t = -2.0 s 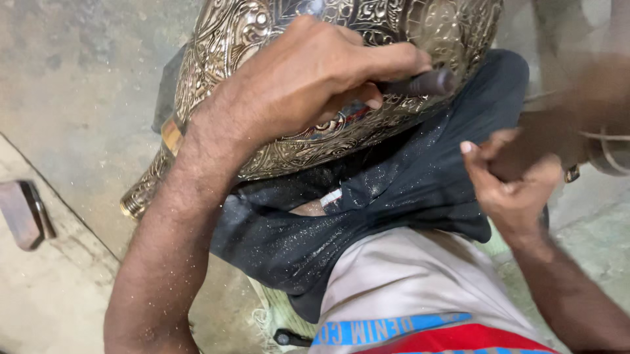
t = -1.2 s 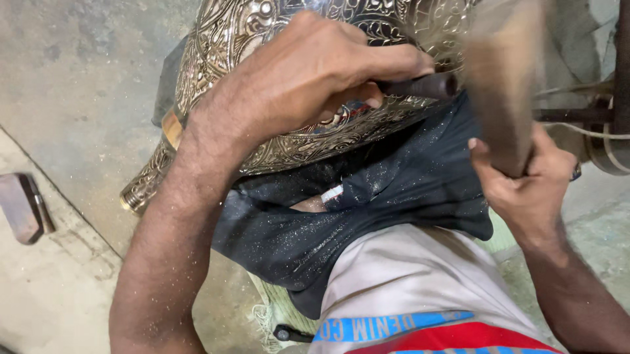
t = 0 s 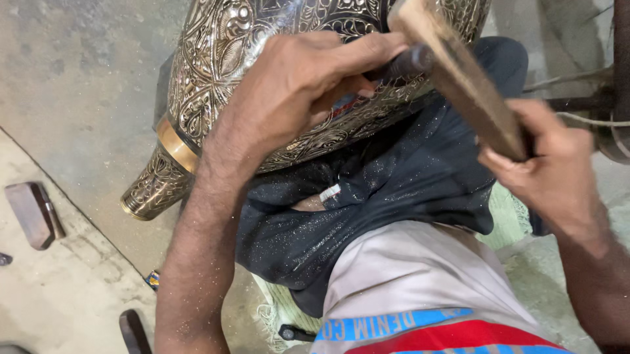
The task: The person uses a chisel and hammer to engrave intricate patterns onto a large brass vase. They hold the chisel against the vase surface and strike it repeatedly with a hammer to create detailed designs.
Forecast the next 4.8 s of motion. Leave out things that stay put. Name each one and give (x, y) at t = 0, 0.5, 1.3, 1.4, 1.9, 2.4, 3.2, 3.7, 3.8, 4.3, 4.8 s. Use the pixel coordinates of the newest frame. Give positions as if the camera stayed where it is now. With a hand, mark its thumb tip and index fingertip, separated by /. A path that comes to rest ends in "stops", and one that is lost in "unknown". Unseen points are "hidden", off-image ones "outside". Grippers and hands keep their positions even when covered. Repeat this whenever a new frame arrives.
dark metal chisel: (402, 65) (385, 64) (376, 69) (387, 65) (378, 71) (381, 70) (403, 73) (406, 74) (401, 76) (403, 80) (403, 85)
wooden mallet stick: (461, 81) (469, 73) (472, 78) (583, 72) (474, 79) (469, 76) (467, 80) (473, 74) (585, 92) (458, 71) (565, 82)
left hand: (359, 66)/(396, 45) (358, 85)/(388, 38) (354, 87)/(385, 45) (337, 85)/(379, 42) (334, 86)/(382, 45) (358, 89)/(382, 52) (357, 86)/(401, 49) (364, 89)/(397, 53) (355, 87)/(398, 50) (363, 90)/(395, 61) (356, 87)/(398, 64)
right hand: (484, 157)/(501, 125) (509, 146)/(521, 129) (502, 125)/(520, 123) (508, 125)/(523, 133) (505, 119)/(525, 120) (481, 137)/(500, 121) (477, 154)/(482, 125) (490, 129)/(510, 112) (487, 127)/(510, 119) (483, 125)/(502, 114) (489, 116)/(499, 101)

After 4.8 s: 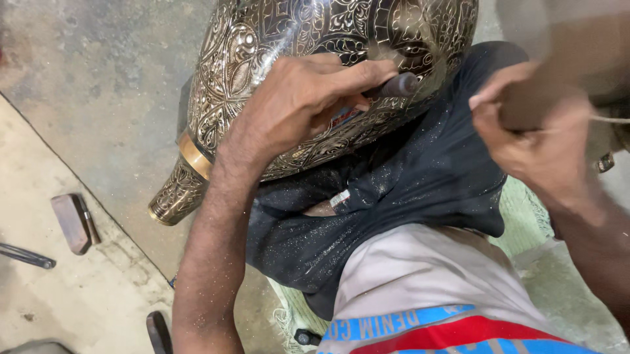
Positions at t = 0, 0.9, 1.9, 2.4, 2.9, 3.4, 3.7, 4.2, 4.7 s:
dark metal chisel: (392, 87) (401, 90) (264, 22) (324, 72) (365, 84) (364, 88) (382, 102) (373, 108) (365, 106)
wooden mallet stick: (556, 74) (494, 86) (541, 64) (524, 61) (467, 68) (476, 72) (460, 60) (465, 92) (555, 104)
left hand: (347, 91)/(385, 66) (372, 96)/(402, 69) (304, 57)/(303, 8) (328, 97)/(334, 54) (335, 101)/(365, 63) (332, 95)/(366, 70) (339, 97)/(375, 85) (348, 100)/(376, 93) (343, 108)/(375, 82)
right hand: (482, 112)/(491, 96) (467, 103)/(482, 102) (502, 106)/(525, 107) (453, 140)/(465, 134) (473, 135)/(489, 119) (484, 122)/(502, 118) (465, 137)/(467, 108) (444, 125)/(462, 113) (452, 107)/(469, 101)

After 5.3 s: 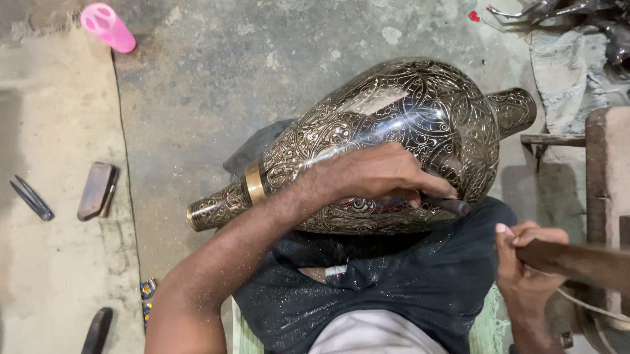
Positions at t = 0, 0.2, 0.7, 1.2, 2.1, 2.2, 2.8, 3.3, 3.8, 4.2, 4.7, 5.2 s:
dark metal chisel: (445, 205) (446, 205) (438, 200) (441, 201) (448, 194) (448, 196) (444, 195) (353, 93) (411, 159) (421, 165) (421, 158) (409, 161)
wooden mallet stick: (579, 263) (582, 255) (492, 218) (528, 236) (566, 217) (580, 235) (562, 241) (548, 234) (510, 185) (502, 183) (481, 187) (454, 172)
left hand: (421, 196)/(455, 193) (420, 197)/(456, 194) (423, 203)/(455, 193) (421, 202)/(454, 193) (418, 186)/(458, 185) (422, 193)/(455, 185) (417, 196)/(448, 184) (357, 119)/(356, 81) (402, 175)/(419, 148) (398, 171)/(428, 153) (405, 172)/(426, 146) (400, 176)/(409, 155)
right hand: (500, 233)/(511, 232) (504, 228)/(512, 235) (516, 234)/(523, 238) (535, 241)/(538, 234) (505, 232)/(515, 240) (507, 234)/(517, 243) (495, 237)/(508, 241) (486, 235)/(499, 233) (478, 243)/(488, 227) (506, 247)/(538, 216) (501, 232)/(516, 208) (500, 224)/(506, 202)

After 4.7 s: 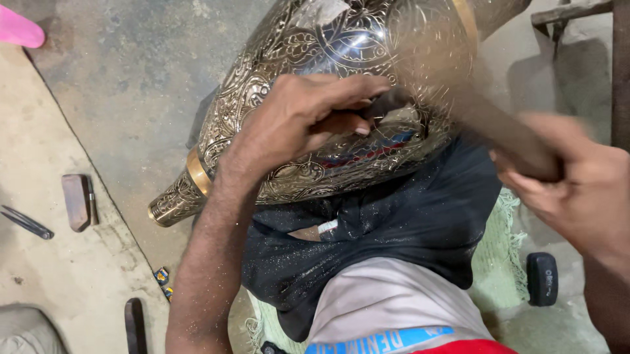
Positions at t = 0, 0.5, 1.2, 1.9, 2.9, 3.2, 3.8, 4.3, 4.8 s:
dark metal chisel: (384, 104) (372, 110) (382, 105) (380, 106) (377, 102) (369, 100) (380, 92) (372, 89) (365, 93)
wooden mallet stick: (482, 113) (441, 104) (575, 99) (480, 94) (473, 113) (445, 97) (591, 99) (603, 100) (585, 95)
left hand: (367, 127)/(386, 87) (364, 131)/(368, 102) (364, 131)/(381, 91) (363, 126)/(385, 86) (361, 130)/(380, 86) (358, 127)/(366, 94) (347, 109)/(377, 71) (363, 120)/(369, 70) (353, 118)/(369, 72)
right hand: (510, 168)/(530, 135) (505, 165)/(513, 134) (496, 155)/(525, 131) (496, 151)/(511, 138) (502, 162)/(515, 157) (497, 157)/(522, 139) (510, 149)/(522, 120) (515, 148)/(522, 121) (502, 125)/(529, 124)

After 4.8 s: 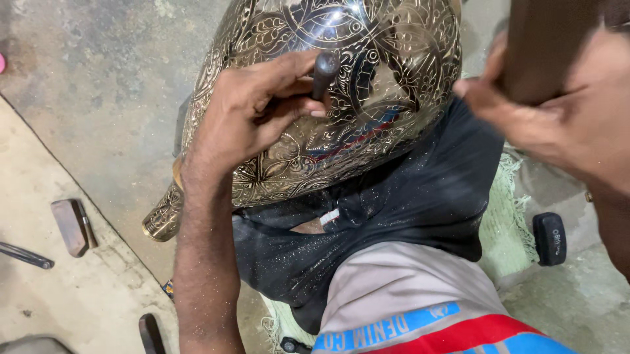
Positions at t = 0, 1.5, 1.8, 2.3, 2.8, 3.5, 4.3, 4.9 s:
dark metal chisel: (322, 77) (315, 83) (309, 97) (104, 301) (179, 295) (187, 189) (291, 42) (295, 45)
wooden mallet stick: (549, 44) (521, 59) (381, 73) (581, 91) (511, 113) (380, 193) (440, 10) outside
large engraved brass vase: (323, 90) (323, 90) (323, 90) (323, 90) (323, 90) (344, 77) (349, 89) (353, 89)
left hand: (316, 105)/(320, 54) (311, 109)/(318, 65) (304, 111)/(304, 93) (137, 276)/(92, 293) (197, 287)/(181, 288) (223, 196)/(188, 172) (288, 77)/(284, 21) (296, 80)/(291, 28)
right hand: (469, 89)/(497, 84) (463, 104)/(486, 99) (468, 116)/(479, 80) (504, 126)/(523, 126) (451, 181)/(456, 177) (413, 231)/(412, 212) (499, 59)/(488, 29) outside

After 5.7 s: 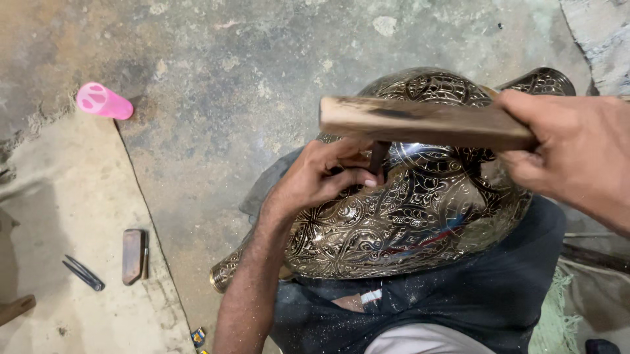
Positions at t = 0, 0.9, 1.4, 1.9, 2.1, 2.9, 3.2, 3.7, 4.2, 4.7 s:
dark metal chisel: (378, 157) (376, 156) (368, 161) (393, 153) (395, 158) (394, 162) (391, 163) (393, 165) (391, 160) (389, 159)
wooden mallet stick: (428, 123) (453, 113) (445, 121) (492, 131) (502, 117) (484, 143) (469, 149) (480, 142) (540, 91) (491, 140)
left hand: (373, 179)/(377, 145) (367, 177)/(378, 155) (364, 169)/(373, 147) (376, 173)/(397, 138) (378, 175)/(402, 144) (375, 179)/(400, 152) (377, 178)/(399, 144) (373, 177)/(392, 162) (374, 178)/(397, 148) (373, 181)/(393, 148)
right hand: (511, 141)/(500, 129) (525, 153)/(511, 131) (514, 147)/(516, 131) (548, 171)/(518, 127) (535, 176)/(535, 123) (523, 192)/(518, 140) (520, 194)/(507, 136) (510, 194)/(497, 140) (510, 186)/(501, 137) (512, 192)/(501, 136)

